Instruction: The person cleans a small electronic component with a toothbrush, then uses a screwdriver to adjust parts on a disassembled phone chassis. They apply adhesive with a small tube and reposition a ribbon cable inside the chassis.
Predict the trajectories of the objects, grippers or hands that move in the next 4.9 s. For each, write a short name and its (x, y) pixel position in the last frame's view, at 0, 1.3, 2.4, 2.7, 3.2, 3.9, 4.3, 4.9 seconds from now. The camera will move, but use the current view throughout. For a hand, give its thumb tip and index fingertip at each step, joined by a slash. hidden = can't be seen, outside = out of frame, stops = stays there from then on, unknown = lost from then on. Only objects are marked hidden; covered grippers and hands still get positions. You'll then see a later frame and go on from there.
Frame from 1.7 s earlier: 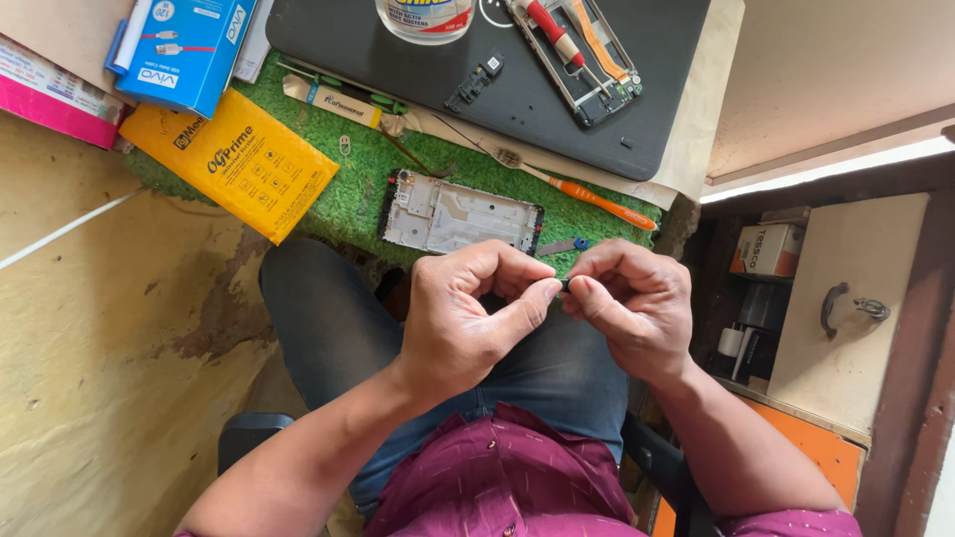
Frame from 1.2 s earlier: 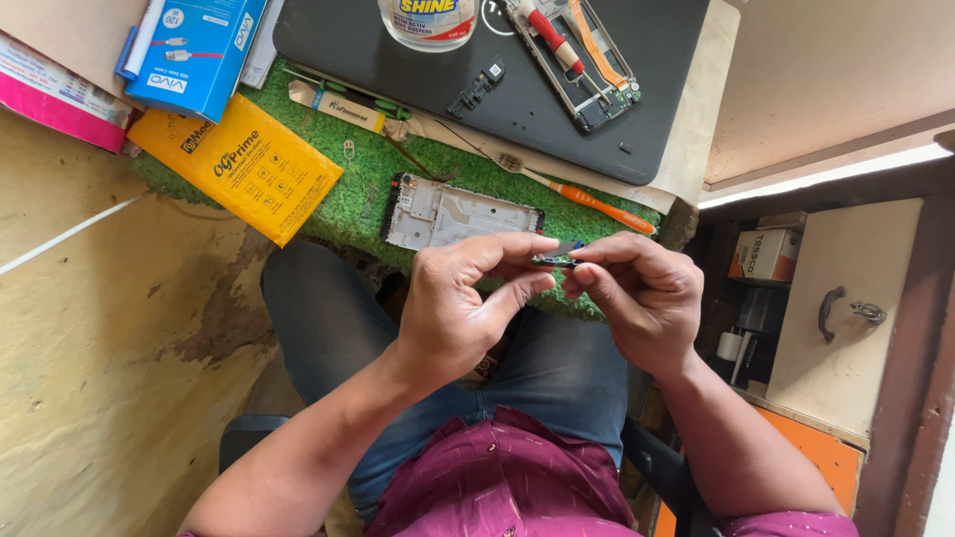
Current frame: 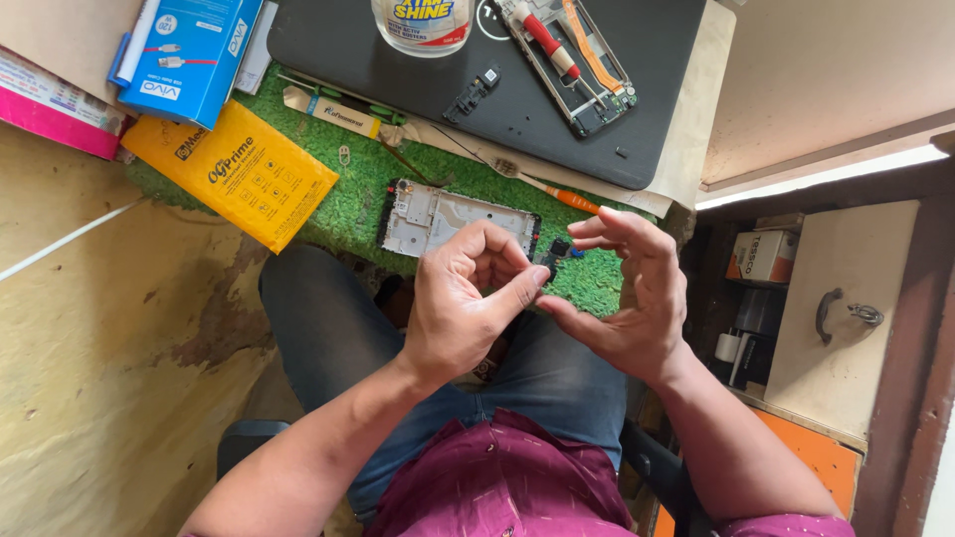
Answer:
small blue circuit board: (549, 263) (526, 246) (525, 253) (524, 253) (527, 264) (521, 277) (536, 281) (539, 294)
silver phone chassis with black edges: (455, 222) (463, 233) (461, 232) (461, 233) (473, 239) (466, 256) (482, 258) (487, 261)
left hand: (540, 273)/(524, 267) (504, 293)/(514, 221) (498, 278)/(531, 234) (499, 274)/(528, 234) (499, 289)/(536, 248) (505, 305)/(509, 270) (501, 293)/(513, 283) (509, 308)/(531, 295)
right hand: (539, 300)/(609, 207) (536, 271)/(580, 182) (540, 271)/(569, 189) (571, 250)/(590, 193) (543, 272)/(552, 249) (533, 280)/(552, 257) (541, 301)/(569, 271) (549, 298)/(557, 296)

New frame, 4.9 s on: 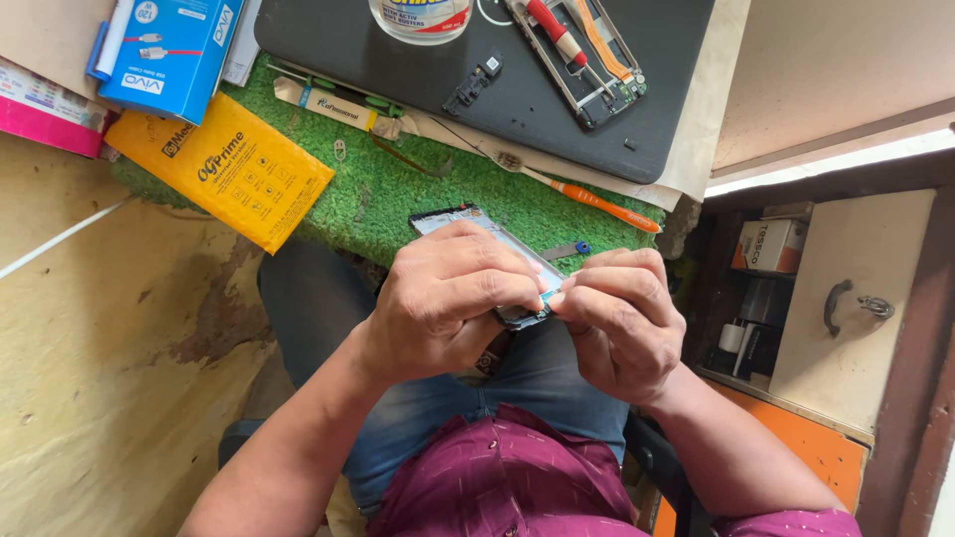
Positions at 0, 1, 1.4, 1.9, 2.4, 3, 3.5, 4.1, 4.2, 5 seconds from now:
small blue circuit board: (546, 301) (560, 299) (531, 245) (532, 249) (551, 242) stops
silver phone chassis with black edges: (489, 260) (503, 259) (446, 218) (454, 215) (460, 222) (479, 229) stops
orange and white toothbrush: (579, 194) (579, 194) (579, 194) (579, 194) (579, 194) (579, 194) (579, 195) (619, 195) (658, 192) (590, 277)
black plastic speaker module: (473, 85) (473, 85) (473, 85) (473, 85) (473, 85) (473, 85) (473, 85) (426, 108) (464, 165) (524, 271)
left hand: (512, 307)/(535, 295) (529, 319)/(539, 296) (511, 278)/(523, 261) (530, 290)/(529, 232) (462, 285)/(457, 182) (493, 290)/(463, 179) (462, 145)/(466, 81) (413, 119)/(411, 107) (435, 162)/(432, 158) (535, 289)/(546, 259)
right hand: (554, 295)/(562, 294) (570, 285)/(583, 277) (637, 209)/(664, 190) (590, 245)/(593, 232) (576, 254)/(587, 236) (569, 266)/(582, 239) (617, 218)/(629, 209) (644, 214)/(652, 206) (678, 213)/(680, 199) (567, 265)/(572, 249)

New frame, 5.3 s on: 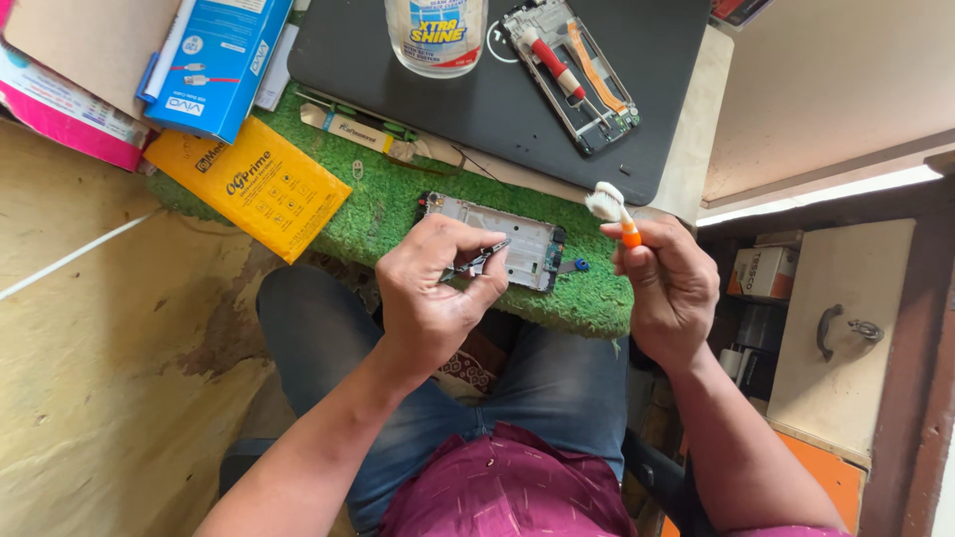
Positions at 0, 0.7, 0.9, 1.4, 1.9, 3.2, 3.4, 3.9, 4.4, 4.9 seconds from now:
orange and white toothbrush: (630, 236) (644, 230) (642, 273) (607, 270) (602, 268) (591, 257) stops
black plastic speaker module: (476, 261) (564, 390) (522, 308) (493, 287) (484, 269) (476, 254) (480, 258) stops
left hand: (502, 254)/(495, 235) (584, 391)/(592, 356) (553, 301)/(558, 266) (517, 280)/(532, 244) (505, 262)/(512, 224) (492, 244)/(492, 209) (494, 250)/(499, 213) (494, 251)/(496, 212) (500, 246)/(500, 217) (502, 247)/(501, 216)
right hand: (628, 243)/(612, 227) (638, 243)/(648, 215) (635, 281)/(640, 259) (608, 274)/(596, 264) (610, 266)/(589, 256) (585, 270)/(575, 243) stops

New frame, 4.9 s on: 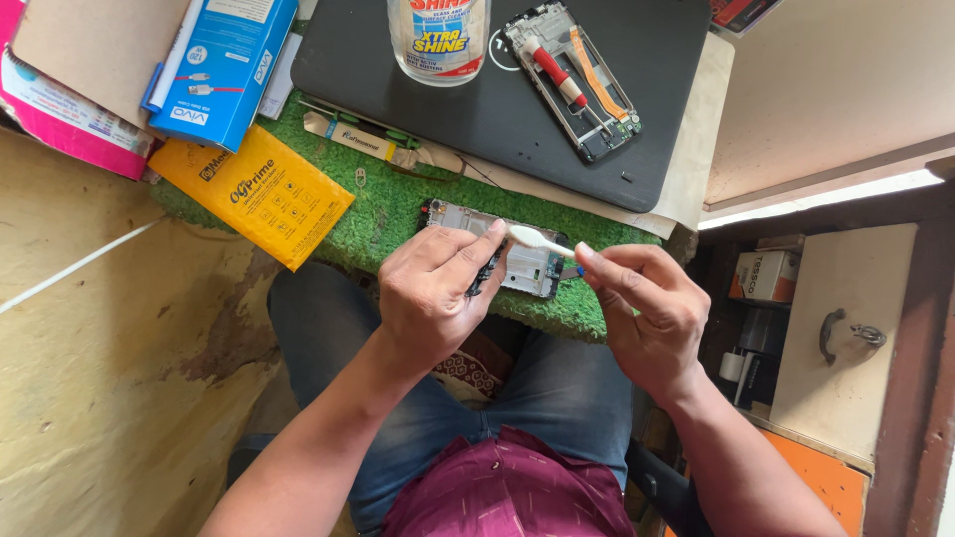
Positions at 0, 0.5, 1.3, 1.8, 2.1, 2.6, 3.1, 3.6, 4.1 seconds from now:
orange and white toothbrush: (594, 263) (587, 269) (587, 265) (594, 258) (605, 261) (605, 254) (603, 252) (584, 284) (598, 265)
right hand: (591, 274)/(580, 250) (583, 281)/(570, 257) (582, 277)/(570, 253) (594, 271)/(583, 249) (600, 267)/(595, 248) (605, 263)/(595, 245) (604, 263)/(595, 243) (584, 290)/(566, 281) (597, 274)/(581, 254)

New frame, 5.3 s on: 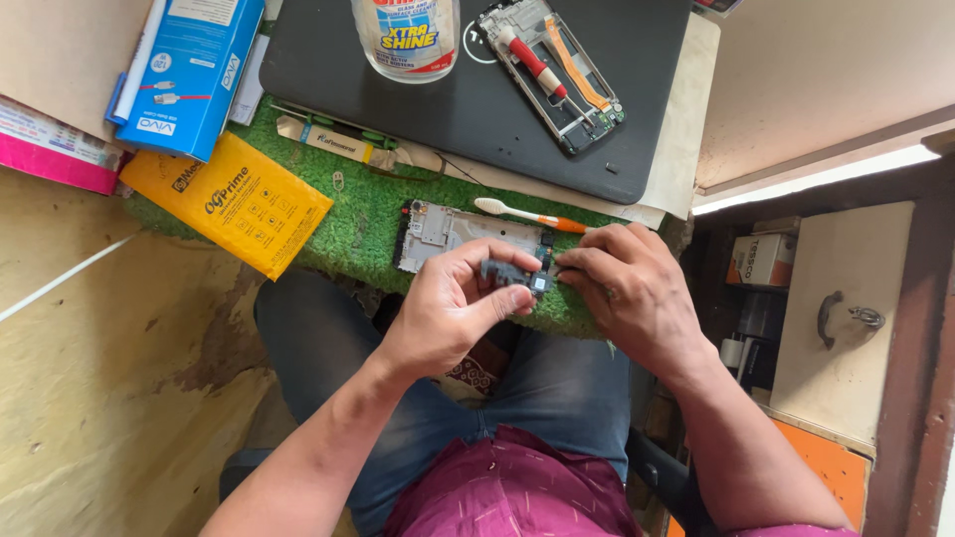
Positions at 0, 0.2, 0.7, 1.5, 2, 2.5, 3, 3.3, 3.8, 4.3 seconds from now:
black plastic speaker module: (513, 277) (516, 284) (512, 284) (518, 297) stops
flat metal pry tool with blue grip: (558, 268) (567, 271) (545, 277) (548, 283) (546, 290) stops
left hand: (524, 295)/(535, 269) (525, 301)/(528, 276) (512, 295)/(525, 275) (513, 304)/(527, 286) stops
right hand: (564, 276)/(564, 260) (584, 277)/(590, 263) (554, 287)/(553, 270) (558, 293)/(562, 278) (551, 303)/(555, 289) stops

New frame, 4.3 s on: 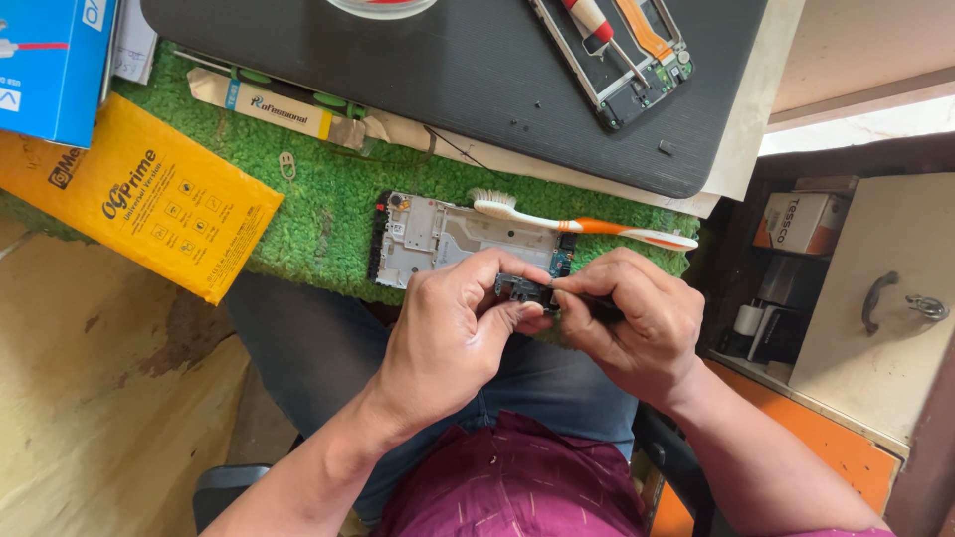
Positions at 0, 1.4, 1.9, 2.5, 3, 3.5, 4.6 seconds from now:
black plastic speaker module: (527, 289) (527, 290) (527, 289) (529, 289) (529, 286) (531, 287) (540, 258)
left hand: (521, 301)/(543, 279) (522, 299)/(541, 278) (527, 300)/(542, 278) (528, 300)/(543, 278) (526, 298)/(543, 274) (532, 305)/(545, 277) (530, 297)/(543, 228)

